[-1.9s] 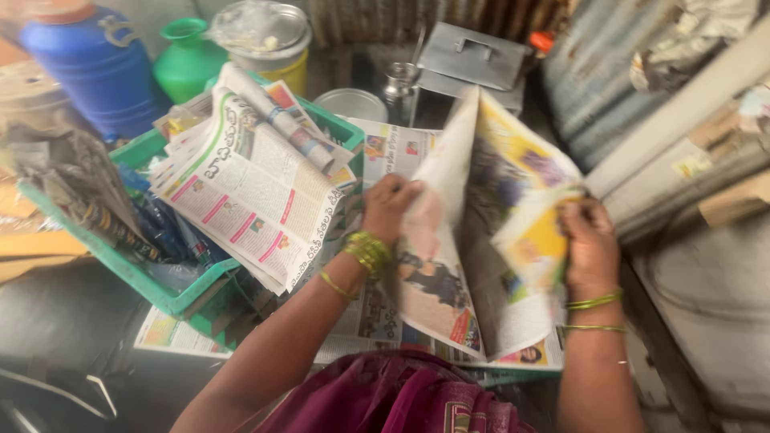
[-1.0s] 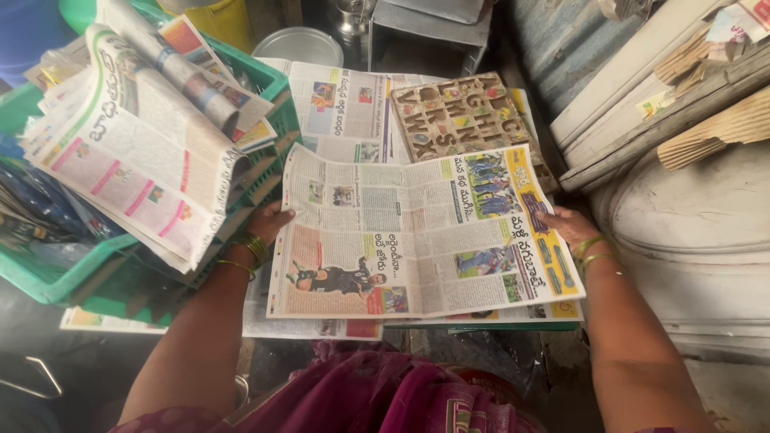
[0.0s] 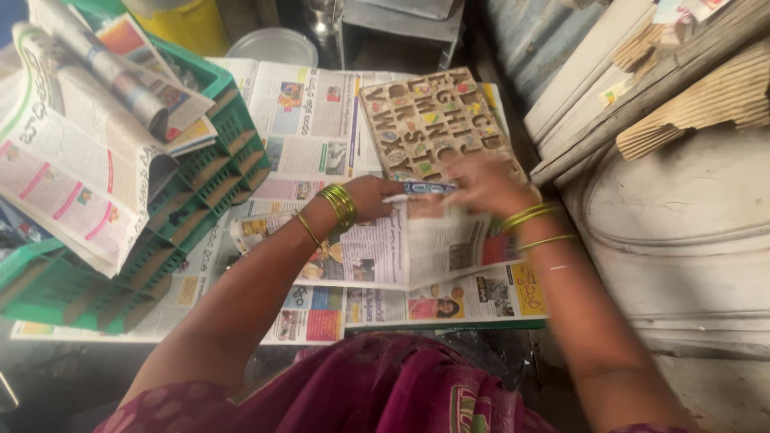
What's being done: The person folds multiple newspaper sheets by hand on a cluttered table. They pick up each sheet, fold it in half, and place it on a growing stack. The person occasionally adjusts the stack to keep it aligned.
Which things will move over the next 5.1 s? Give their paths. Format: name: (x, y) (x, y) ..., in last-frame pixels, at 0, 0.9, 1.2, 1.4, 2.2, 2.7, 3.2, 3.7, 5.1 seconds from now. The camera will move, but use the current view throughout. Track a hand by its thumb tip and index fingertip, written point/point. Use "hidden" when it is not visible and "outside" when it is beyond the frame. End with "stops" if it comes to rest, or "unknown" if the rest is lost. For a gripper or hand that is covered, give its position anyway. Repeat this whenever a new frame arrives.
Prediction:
newspaper sheet with cricket photos and sale ad: (403, 247) (419, 234) (527, 194) (443, 203) (357, 218) (361, 216) (325, 229) (317, 268) (321, 230)
newspaper piece with blue portrait ad: hidden hidden hidden hidden hidden hidden (467, 221) (489, 251) (499, 262)
newspaper piece with blue-green ad: hidden hidden (289, 229) (273, 177) stops
left hand: (393, 213)/(404, 196) (298, 192)/(299, 196) (264, 202)/(260, 189) (376, 213)/(367, 196) (341, 195)/(320, 183) (361, 211)/(352, 203) (261, 206)/(253, 203) (241, 243)/(232, 245) (248, 212)/(212, 175)
right hand: (449, 204)/(467, 194) (525, 209)/(526, 209) (577, 196)/(572, 201) (491, 215)/(485, 214) (374, 213)/(378, 223) (360, 223)/(362, 219) (526, 224)/(527, 220) (412, 218)/(400, 203) (411, 272)/(420, 227)

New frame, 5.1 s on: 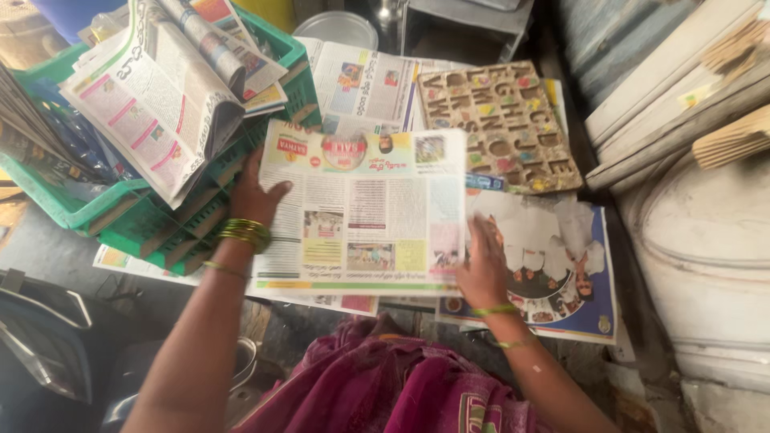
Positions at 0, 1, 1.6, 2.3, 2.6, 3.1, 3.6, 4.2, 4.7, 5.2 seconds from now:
newspaper sheet with cricket photos and sale ad: (361, 210) (385, 230) (383, 229) (333, 231) (339, 222) hidden hidden hidden hidden hidden
newspaper piece with blue portrait ad: (535, 265) (523, 260) (454, 224) (377, 220) (378, 209) (381, 227) (373, 244) stops
newspaper piece with blue-green ad: (334, 151) (334, 151) (334, 151) (334, 151) (334, 151) (305, 156) (386, 123) (420, 166) (413, 207) (409, 204)
left hand: (293, 185)/(264, 145) (363, 233)/(340, 227) (361, 226)/(352, 227) (320, 213)/(297, 205) (330, 230)/(328, 206) (278, 203)/(291, 176) (314, 178)/(288, 138) (378, 159)/(382, 156) (355, 184)/(349, 177) (381, 182)/(361, 160)
right hand: (443, 263)/(457, 220) (501, 277)/(524, 279) (452, 220)/(477, 179) (390, 248)/(392, 216) (361, 246)/(381, 210) (357, 240)/(375, 212) (401, 171)/(404, 162) (458, 178)/(464, 173) (464, 169)/(470, 155) (398, 264)/(405, 266)

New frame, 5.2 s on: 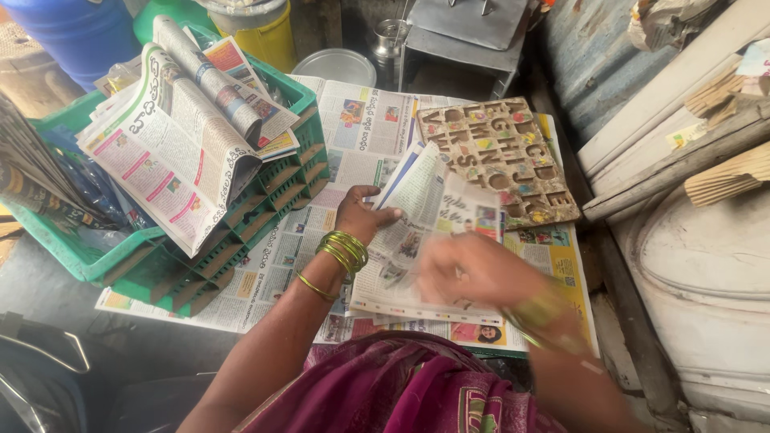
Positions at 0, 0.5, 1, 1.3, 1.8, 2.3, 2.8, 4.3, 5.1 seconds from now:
newspaper piece with blue-green ad: (427, 235) (440, 237) (431, 205) (401, 216) (371, 218) (360, 245) (373, 250) (424, 141) (375, 243)
newspaper piece with yellow ad and cricketer: hidden hidden hidden (496, 215) (504, 307) (498, 269) (483, 240) (545, 165) (487, 218)
left hand: (397, 213)/(376, 192) (394, 206)/(377, 196) (417, 195)/(408, 187) (357, 164)/(361, 171) (269, 163)/(278, 159) (436, 187)/(429, 178) (394, 189)/(399, 166) (388, 192)/(381, 169) (353, 289)/(346, 287)
right hand: (425, 296)/(430, 297) (546, 274)/(541, 261) (410, 238)/(434, 201) (539, 230)/(539, 226) (447, 204)/(445, 191) (443, 202)/(447, 191) (492, 195)/(485, 176) (571, 226)/(568, 209) (495, 263)/(484, 254)

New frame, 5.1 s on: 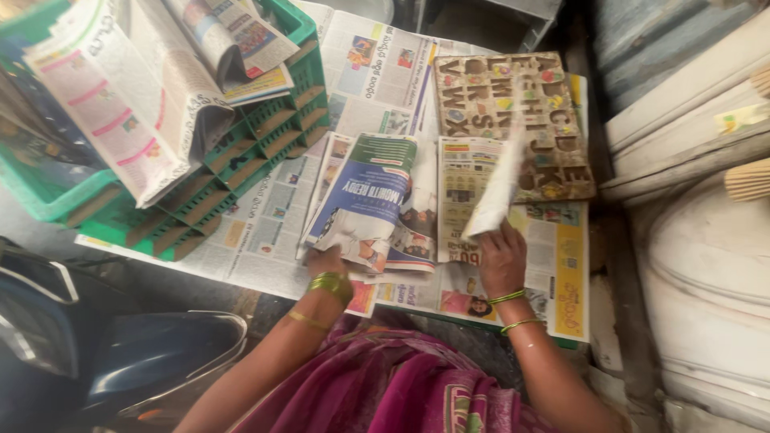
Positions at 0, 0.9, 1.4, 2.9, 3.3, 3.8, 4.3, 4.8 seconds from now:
newspaper piece with blue-green ad: (363, 204) (391, 199) hidden (369, 198) (375, 202) (389, 190) (388, 205) (394, 166)
newspaper piece with yellow ad and cricketer: (487, 192) (523, 163) (391, 185) (322, 205) (329, 198) (329, 198) hidden hidden
left hand: (337, 248)/(330, 244) (358, 234)/(336, 214) (363, 230)/(349, 217) (334, 204)/(337, 207) (327, 220)/(327, 208) (324, 201)/(315, 197) (352, 223)/(343, 205) (354, 195)/(356, 175)
right hand: (487, 241)/(478, 230) (562, 199)/(575, 176) (423, 202)/(441, 171) (318, 235)/(333, 224) (333, 232)/(347, 224) (430, 213)/(440, 201) (407, 220)/(427, 214) (412, 192)/(424, 163)

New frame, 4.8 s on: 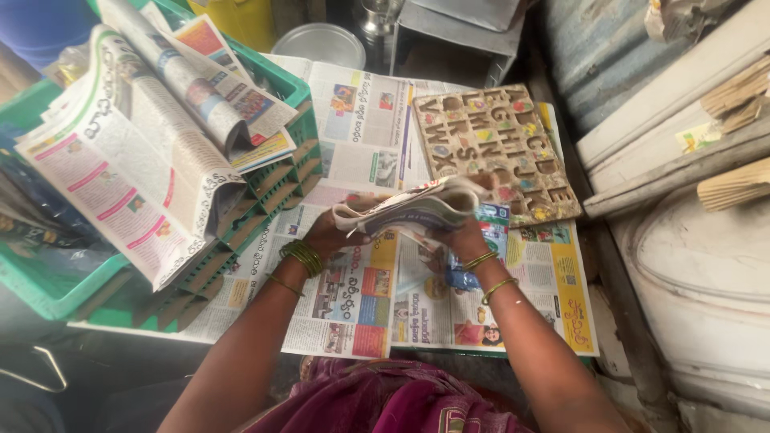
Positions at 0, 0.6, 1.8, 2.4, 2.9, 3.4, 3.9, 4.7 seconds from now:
newspaper piece with blue-green ad: (407, 210) (395, 174) (352, 170) stops
newspaper with yellow, blue and red masthead: (186, 78) (186, 78) (289, 43) (429, 244) (463, 243) (471, 228) (461, 236) (443, 233)
left hand: (369, 242)/(369, 222) (376, 207)/(358, 176) (312, 215)/(310, 211) (383, 206)/(362, 202) (384, 240)/(368, 226) (384, 253)/(375, 244) (383, 252)/(382, 234) (326, 210)/(324, 199)
right hand: (427, 234)/(434, 204) (409, 215)/(413, 193) outside (495, 263)/(491, 248) (511, 247)/(518, 240) (415, 284)/(426, 251) (393, 248)/(396, 250) (532, 267)/(536, 257)

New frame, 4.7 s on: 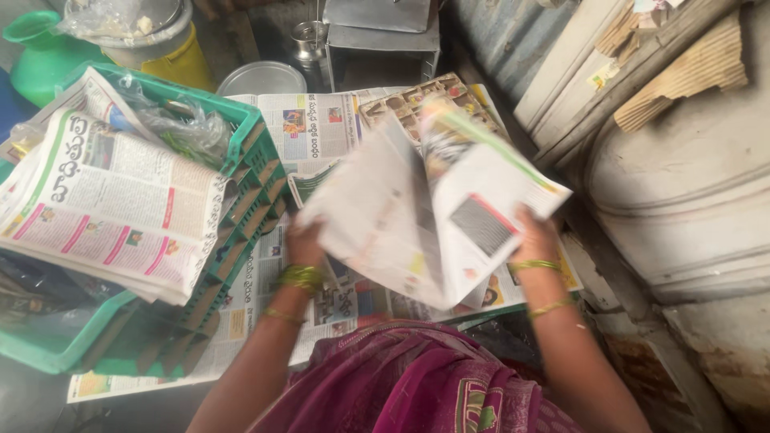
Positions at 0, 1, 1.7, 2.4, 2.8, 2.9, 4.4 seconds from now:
newspaper with yellow, blue and red masthead: (433, 210) (440, 220) (457, 241) (443, 249) (521, 229) (553, 217) (458, 206)
newspaper piece with photo strip: hidden hidden hidden hidden (378, 224) (384, 207) (364, 219)
left hand: (323, 217)/(318, 209) (306, 220)/(308, 211) (437, 211)/(434, 204) (429, 194)/(434, 186) (344, 206)/(342, 201) (339, 199)/(335, 193) (466, 180)/(449, 174)
right hand: (520, 211)/(520, 203) (550, 181)/(545, 173) (554, 157)/(542, 144) (459, 182)/(459, 182) (576, 210)/(569, 213) (590, 202)/(584, 203) (471, 201)/(467, 197)

